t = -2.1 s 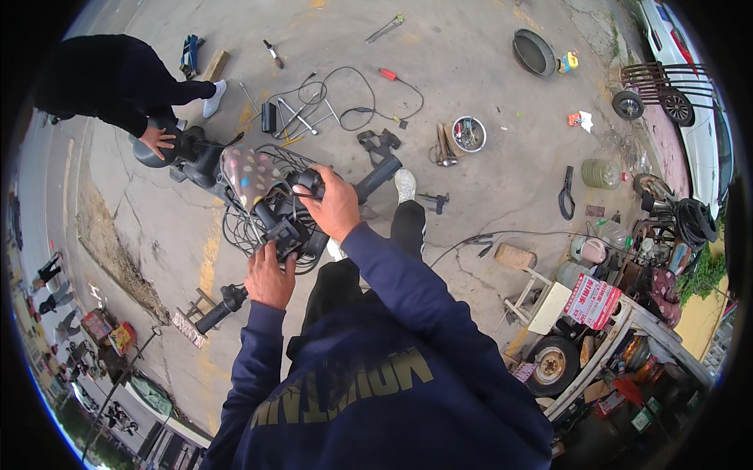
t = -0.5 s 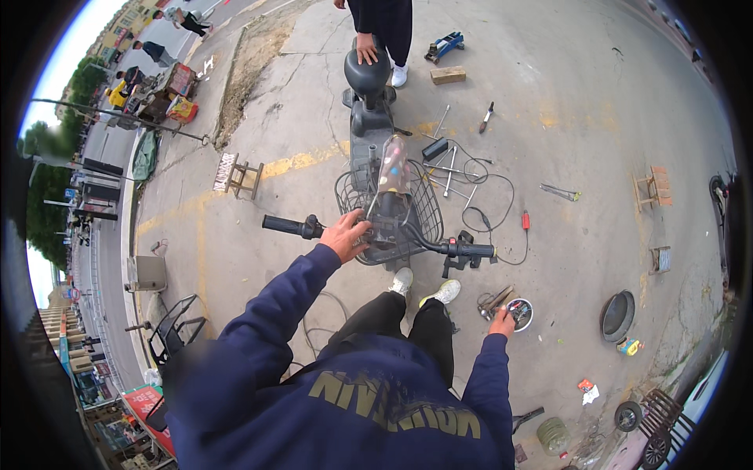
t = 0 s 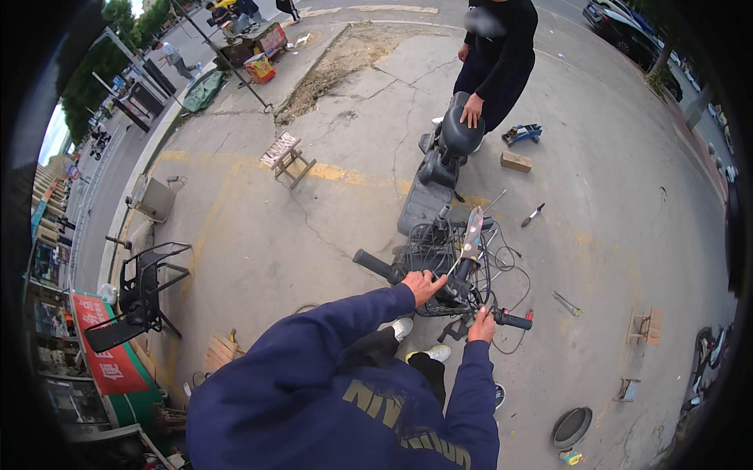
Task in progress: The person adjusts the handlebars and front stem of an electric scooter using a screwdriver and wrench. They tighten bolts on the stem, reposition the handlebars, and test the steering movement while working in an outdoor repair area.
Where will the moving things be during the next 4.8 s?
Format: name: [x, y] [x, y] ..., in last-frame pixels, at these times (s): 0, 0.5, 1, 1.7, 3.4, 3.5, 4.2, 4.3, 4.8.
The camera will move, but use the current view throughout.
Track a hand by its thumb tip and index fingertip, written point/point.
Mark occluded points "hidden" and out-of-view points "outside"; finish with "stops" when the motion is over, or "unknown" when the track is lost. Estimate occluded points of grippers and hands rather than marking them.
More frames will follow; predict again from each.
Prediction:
thin metal hex key: hidden hidden hidden hidden [227, 284] [230, 279] [275, 310] [287, 306] [371, 344]
black scooter handlebar: [447, 294] [466, 314] [472, 310] [465, 306] [517, 258] stops
left hand: [430, 289]/[447, 275] [448, 308]/[455, 291] [463, 312]/[469, 293] [446, 316]/[462, 295] [347, 201]/[352, 199] [364, 211]/[367, 208] [277, 303]/[278, 300] [281, 308]/[275, 304] [361, 339]/[361, 330]
right hand: [483, 311]/[481, 310] [495, 313]/[490, 308] [503, 306]/[492, 303] [505, 299]/[495, 297] [235, 282]/[237, 278] [233, 275]/[235, 271] [261, 311]/[265, 311] [267, 307]/[271, 309] [268, 349]/[270, 348]

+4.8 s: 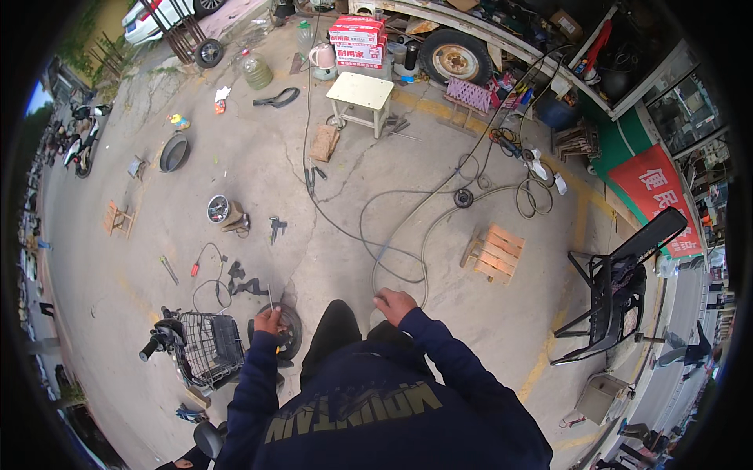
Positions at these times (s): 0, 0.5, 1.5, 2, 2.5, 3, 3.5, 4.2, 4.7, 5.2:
large silver adjustable wrench: hidden hidden hidden hidden hidden hidden [486, 12] [486, 13] outside [531, 2]
thin metal hex key: [271, 301] [271, 281] [376, 118] [408, 64] [490, 21] [490, 28] [490, 35] hidden hidden hidden
teal cordless power tool: hidden hidden [517, 28] [517, 28] [492, 13] [499, 19] [493, 26] stops
left hand: [279, 307]/[283, 314] [270, 282]/[275, 288] [367, 120]/[365, 124] [412, 64]/[408, 73] [487, 22]/[488, 17] [490, 30]/[488, 25] [491, 35]/[485, 34] [479, 24]/[472, 22] outside outside/[495, 8]
right hand: [374, 301]/[378, 298] [449, 318]/[445, 322] [511, 130]/[511, 132] [489, 171]/[485, 179] [432, 128]/[425, 129] [426, 105]/[419, 110] [446, 105]/[439, 110] [437, 103]/[429, 108] [441, 108]/[434, 110] [547, 27]/[542, 23]

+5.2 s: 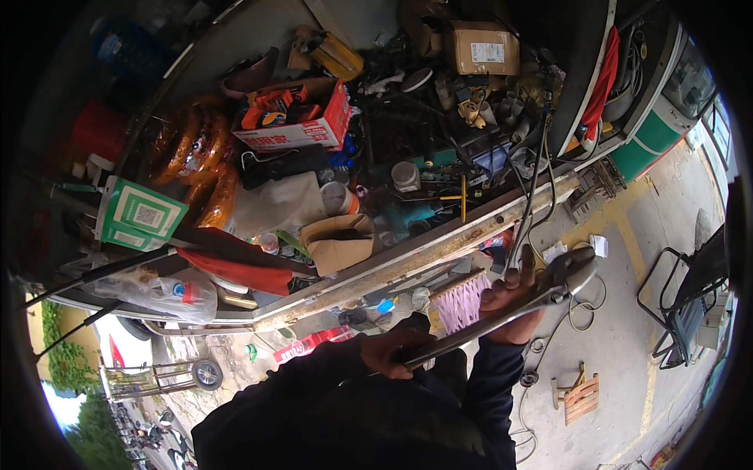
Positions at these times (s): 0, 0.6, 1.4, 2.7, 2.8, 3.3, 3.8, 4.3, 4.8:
large silver adjustable wrench: [500, 317] [518, 457] [472, 459] outside outside outside outside outside outside
thin metal hex key: hidden [514, 411] hidden outside outside outside outside outside outside
left hand: [407, 378]/[436, 349] [512, 418]/[497, 416] [475, 449]/[476, 443] outside outside outside outside outside outside
right hand: [548, 282]/[522, 248] [520, 439]/[516, 434] [464, 452]/[453, 440] outside outside outside outside outside outside

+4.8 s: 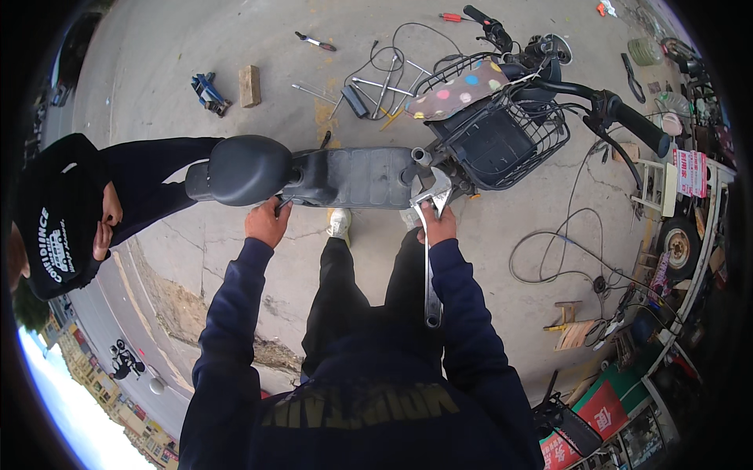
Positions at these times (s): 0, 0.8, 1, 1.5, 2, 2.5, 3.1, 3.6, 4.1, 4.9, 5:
large silver adjustable wrench: [431, 241] [374, 191] [376, 198] [402, 202] [399, 198] [373, 192] [379, 199] [376, 198] [372, 206] stops
thin metal hex key: [282, 206] [277, 181] [284, 188] [340, 201] [345, 192] stops
black electric scooter with wire basket: [400, 174] [400, 174] [400, 174] [400, 174] [400, 174] [400, 174] [400, 174] [400, 174] [385, 164] [373, 169] [373, 168]
left hand: [289, 204]/[276, 212] [279, 183]/[265, 187] [286, 193]/[278, 195] [345, 209]/[342, 212] [345, 205]/[338, 203] [339, 200]/[348, 218] [343, 223]/[335, 235] [405, 123]/[392, 99] [429, 99]/[410, 78] [419, 95]/[404, 64] [420, 94]/[405, 63]
right hand: [422, 202]/[426, 206] [399, 166]/[399, 168] [401, 171]/[399, 173] [413, 186]/[414, 185] [407, 187]/[404, 187] [400, 174]/[393, 174] [396, 178]/[393, 177] [390, 176]/[387, 178] [382, 181]/[374, 183] [369, 189]/[361, 197] [362, 196]/[355, 209]

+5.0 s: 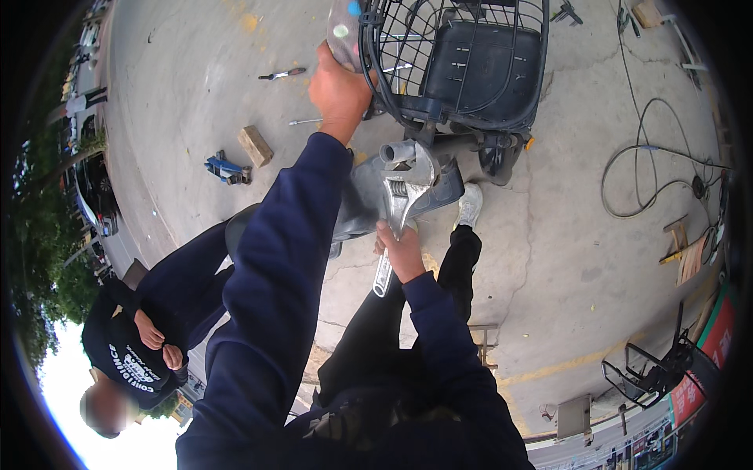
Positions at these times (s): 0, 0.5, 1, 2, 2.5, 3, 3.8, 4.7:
large silver adjustable wrench: [394, 226] [403, 224] [427, 220] [481, 328] [487, 323] [494, 320] [479, 321] [499, 321]
black electric scooter with wire basket: [394, 170] [400, 169] [423, 159] [415, 165] [405, 171] [408, 174] [402, 170] [406, 176]
left hand: [374, 65]/[332, 44] [383, 61]/[340, 46] [392, 58]/[354, 33] [381, 158]/[373, 152] [375, 159]/[358, 148] [375, 154]/[366, 151] [356, 147]/[351, 144] [375, 158]/[372, 130]
right hand: [380, 218]/[382, 234] [382, 218]/[389, 237] [403, 218]/[410, 231] [465, 336]/[464, 344] [471, 328]/[466, 337] [480, 321]/[475, 333] [464, 320]/[459, 326] [489, 314]/[489, 327]

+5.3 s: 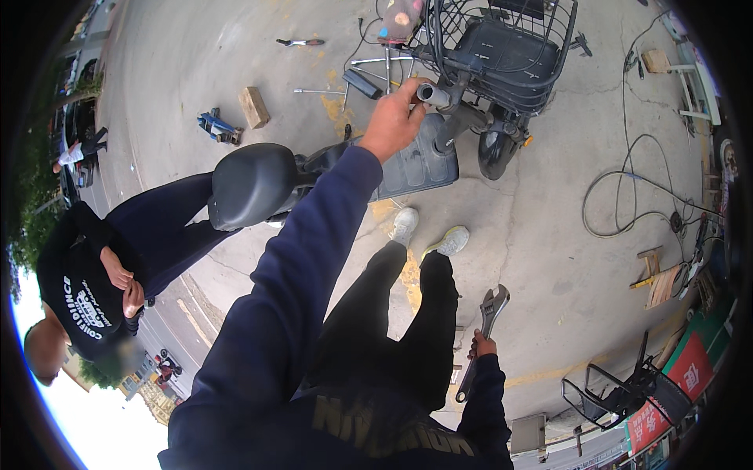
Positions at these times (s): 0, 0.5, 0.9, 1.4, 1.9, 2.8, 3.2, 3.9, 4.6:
large silver adjustable wrench: [484, 335] [502, 265] [515, 202] [500, 198] hidden hidden [496, 180] [491, 204] [491, 204]
black electric scooter with wire basket: [418, 153] [424, 152] [424, 152] [424, 152] [424, 152] [424, 152] [415, 162] [424, 151] [425, 137]
left hand: [425, 106]/[429, 84] [442, 100]/[434, 67] [441, 92]/[434, 54] [429, 88]/[432, 54] [439, 86]/[432, 81] [395, 68]/[398, 45] [468, 56]/[448, 64] [490, 80]/[476, 62] [401, 71]/[394, 67]
right hand: [475, 327]/[474, 339] [499, 273]/[503, 282] [511, 221]/[516, 224] [500, 224]/[505, 225] [485, 255]/[490, 257] [490, 235]/[495, 235] [505, 222]/[508, 221] [525, 224]/[544, 221] [452, 269]/[465, 256]

